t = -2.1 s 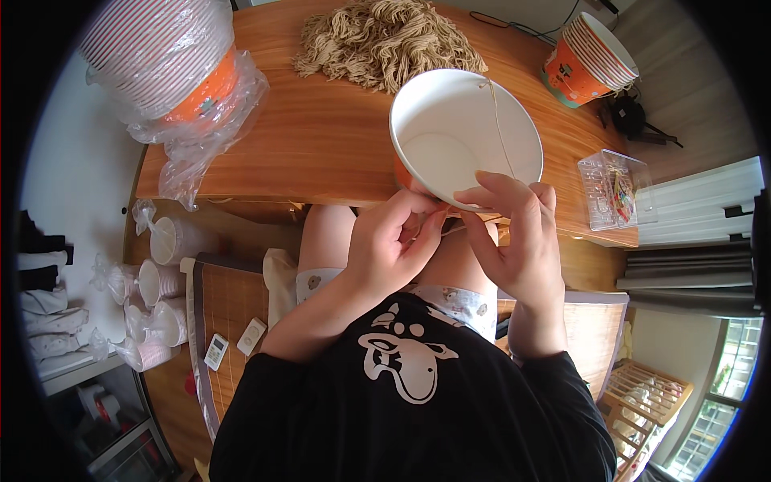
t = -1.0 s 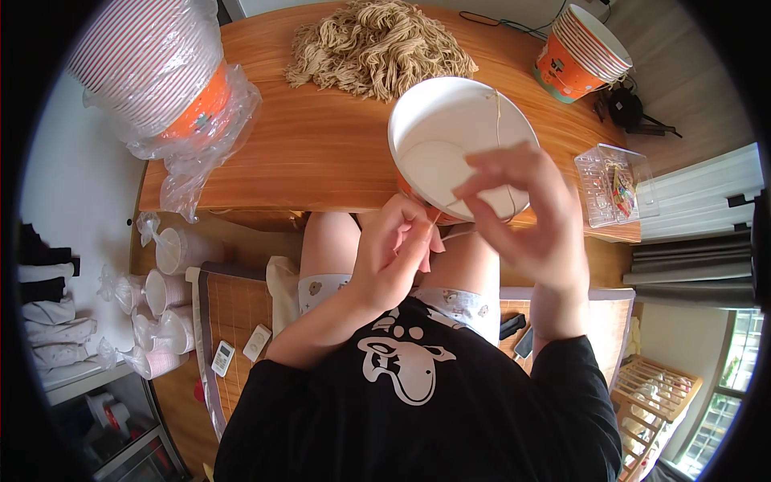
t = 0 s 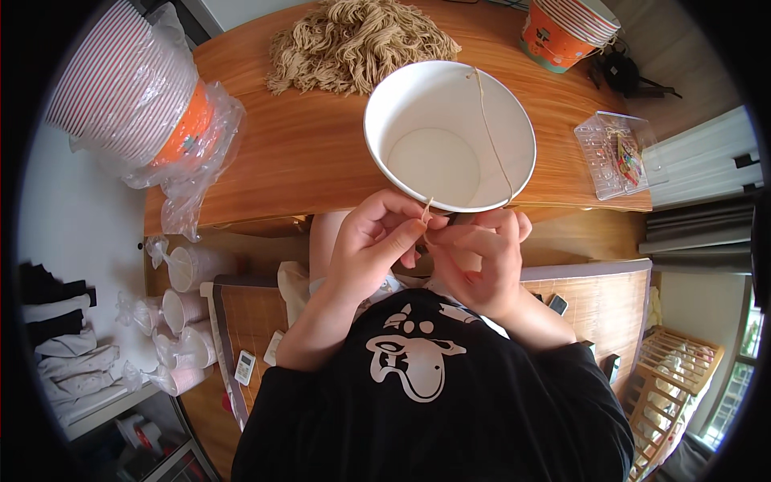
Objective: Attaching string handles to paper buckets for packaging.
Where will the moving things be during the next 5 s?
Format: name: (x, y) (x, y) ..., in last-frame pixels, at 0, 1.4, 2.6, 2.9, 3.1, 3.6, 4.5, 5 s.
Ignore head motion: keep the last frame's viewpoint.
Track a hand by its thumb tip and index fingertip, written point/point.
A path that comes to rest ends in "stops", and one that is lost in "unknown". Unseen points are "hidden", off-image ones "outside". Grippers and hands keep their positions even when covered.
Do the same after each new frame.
tan string handle: (500, 166) (497, 168) (478, 147) (478, 148) (477, 148) (480, 155) stops
left hand: (417, 223)/(421, 215) (420, 229)/(423, 216) (411, 218)/(405, 210) (416, 219)/(408, 211) (414, 221)/(406, 210) (400, 214)/(394, 206) (405, 214)/(399, 204) (418, 224)/(408, 216)
right hand: (439, 241)/(460, 236) (442, 237)/(459, 235) (424, 219)/(420, 205) (427, 220)/(421, 202) (425, 221)/(421, 203) (424, 215)/(437, 210) (424, 216)/(449, 217) (432, 214)/(454, 217)

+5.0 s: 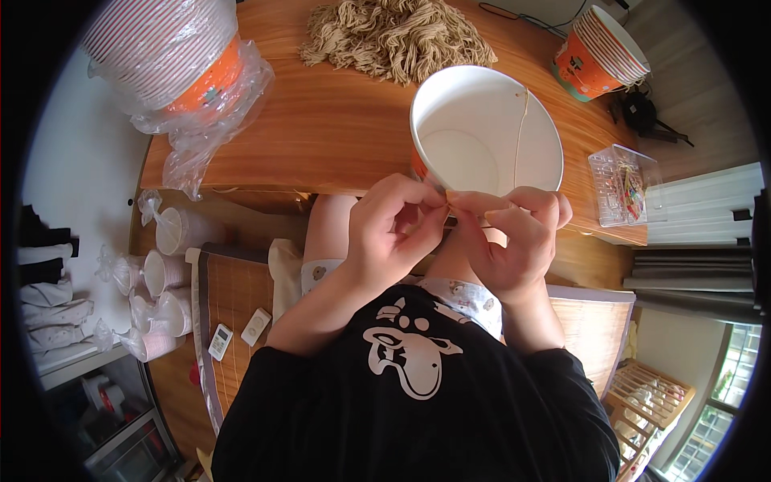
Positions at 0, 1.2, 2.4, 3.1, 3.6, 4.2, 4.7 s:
orange paper bucket: (484, 137) (479, 144) (482, 142) (484, 139) (470, 138) (509, 102) (642, 18)
tan string handle: (516, 164) (514, 185) (527, 197) (525, 205) (511, 95) hidden hidden
left hand: (439, 216)/(433, 206) (438, 203)/(447, 186) (454, 218)/(471, 218) (454, 210)/(451, 217) (451, 213)/(450, 216) unknown
right hand: (457, 208)/(486, 212) (467, 216)/(489, 207) (462, 242)/(492, 248) (503, 245)/(525, 232) (525, 162)/(520, 146) (554, 146)/(560, 135) (638, 24)/(638, 25)

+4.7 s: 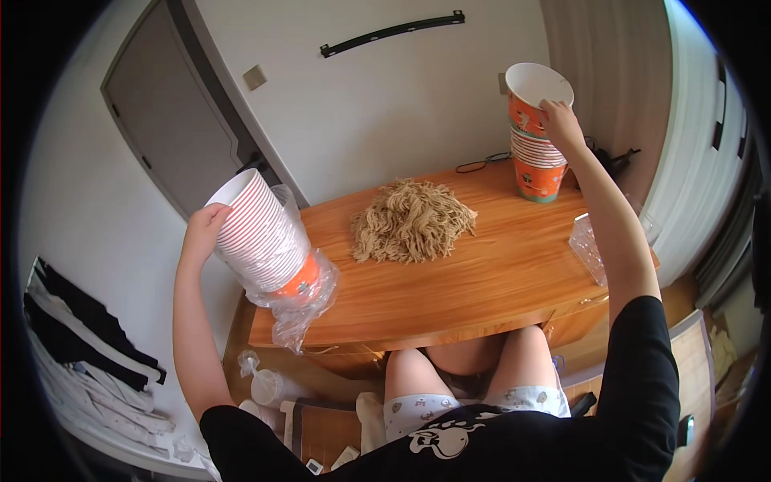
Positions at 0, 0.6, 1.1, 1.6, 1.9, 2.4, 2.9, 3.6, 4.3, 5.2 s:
orange paper bucket: (537, 102) (543, 132) (540, 138) (541, 138) (541, 138) (541, 138) (541, 138) (541, 138) hidden hidden
orange paper bucket: (237, 202) (238, 199) (239, 199) (236, 195) (225, 186) (293, 205) (449, 276) (487, 289) (512, 288) (529, 304)
tan string handle: hidden hidden hidden hidden hidden (474, 227) (584, 349) (531, 334) (552, 351) hidden
left hand: (226, 210)/(229, 213) (233, 211)/(229, 222) (232, 207)/(234, 212) (229, 206)/(228, 208) (215, 193)/(213, 195) (241, 232)/(237, 226) (428, 306)/(428, 300) (486, 332)/(488, 326) (506, 347)/(515, 340) (509, 366)/(512, 368)
right hand: (540, 109)/(543, 108) (531, 130)/(543, 137) (528, 143)/(539, 135) (442, 227)/(443, 220) (438, 225)/(437, 224) (490, 226)/(491, 225) (589, 328)/(595, 315) (512, 328)/(508, 318) (537, 349)/(528, 339) (539, 363)/(541, 359)

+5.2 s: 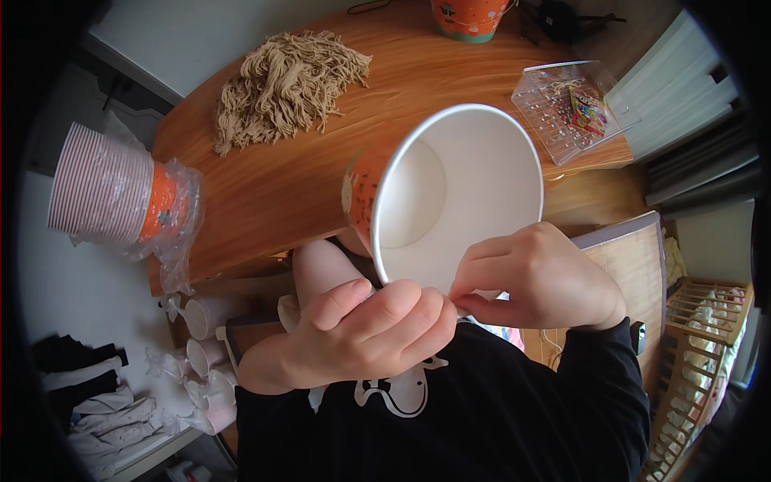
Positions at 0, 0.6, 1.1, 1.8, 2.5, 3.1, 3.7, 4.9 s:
orange paper bucket: (448, 199) (442, 247) (449, 267) (445, 278) (443, 265) (443, 257) (439, 246) (625, 70)
left hand: (421, 304)/(424, 309) (415, 342)/(421, 343) (407, 354)/(411, 356) (390, 356)/(399, 362) (394, 338)/(407, 344) (394, 338)/(402, 337) (389, 329)/(398, 328) (370, 316)/(376, 315)
right hand: (468, 304)/(472, 296) (495, 252)/(492, 242) (498, 195)/(504, 175) (493, 217)/(505, 198) (500, 198)/(509, 190) (502, 214)/(506, 190) (510, 270)/(505, 237) (647, 114)/(640, 111)

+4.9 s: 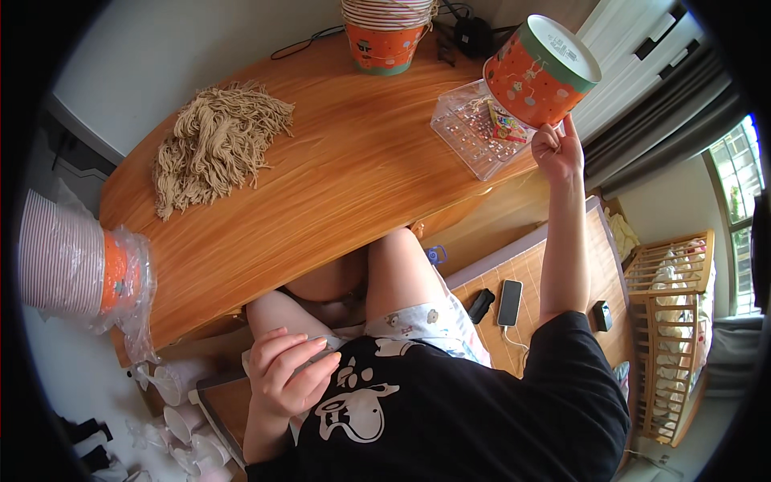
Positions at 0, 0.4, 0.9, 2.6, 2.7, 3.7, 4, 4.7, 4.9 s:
orange paper bucket: (541, 74) (341, 235) (282, 257) (262, 234) stops
tan string handle: hidden hidden (373, 312) (331, 347) (330, 347) (289, 313) (271, 272) (272, 293) (268, 294)
left hand: (328, 360)/(333, 359) (351, 379)/(268, 386) (322, 298)/(235, 317) (324, 350)/(332, 359) (324, 351)/(332, 359) (286, 328)/(277, 332) (281, 307)/(272, 316) (277, 298)/(265, 310) (276, 296)/(266, 309)
right hand: (567, 111)/(559, 111) (414, 287)/(409, 283) (382, 330)/(386, 315) (340, 353)/(337, 342) (340, 353)/(336, 343) (290, 350)/(302, 316) (288, 276)/(262, 265) (285, 269)/(251, 275) (281, 272)/(245, 279)

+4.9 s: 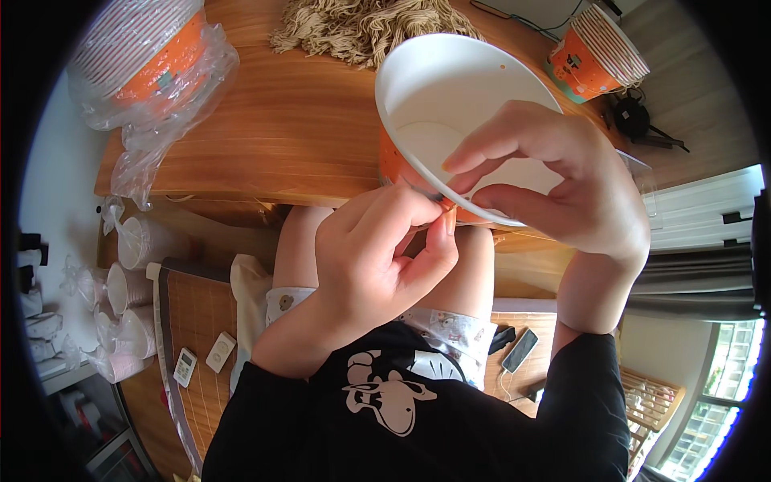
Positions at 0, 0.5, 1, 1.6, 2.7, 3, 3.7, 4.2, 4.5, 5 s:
tan string handle: (451, 210) (469, 194) (452, 231) (432, 241) (423, 230) (404, 214) (427, 229) (427, 229) (427, 230) (429, 235)
left hand: (442, 218)/(426, 226) (441, 243)/(426, 227) (441, 243)/(442, 243) (418, 236)/(423, 223) (404, 229)/(399, 223) (401, 236)/(395, 227) (409, 237)/(410, 232) (403, 228)/(400, 212) (413, 234)/(406, 231) (412, 236)/(409, 228)
right hand: (492, 195)/(460, 169) (521, 160)/(504, 113) (410, 289)/(454, 296) (413, 287)/(451, 279) (442, 256)/(466, 246) (435, 257)/(436, 233) (441, 243)/(474, 227) (449, 232)/(511, 256) (443, 243)/(484, 251) (443, 245)/(479, 228)

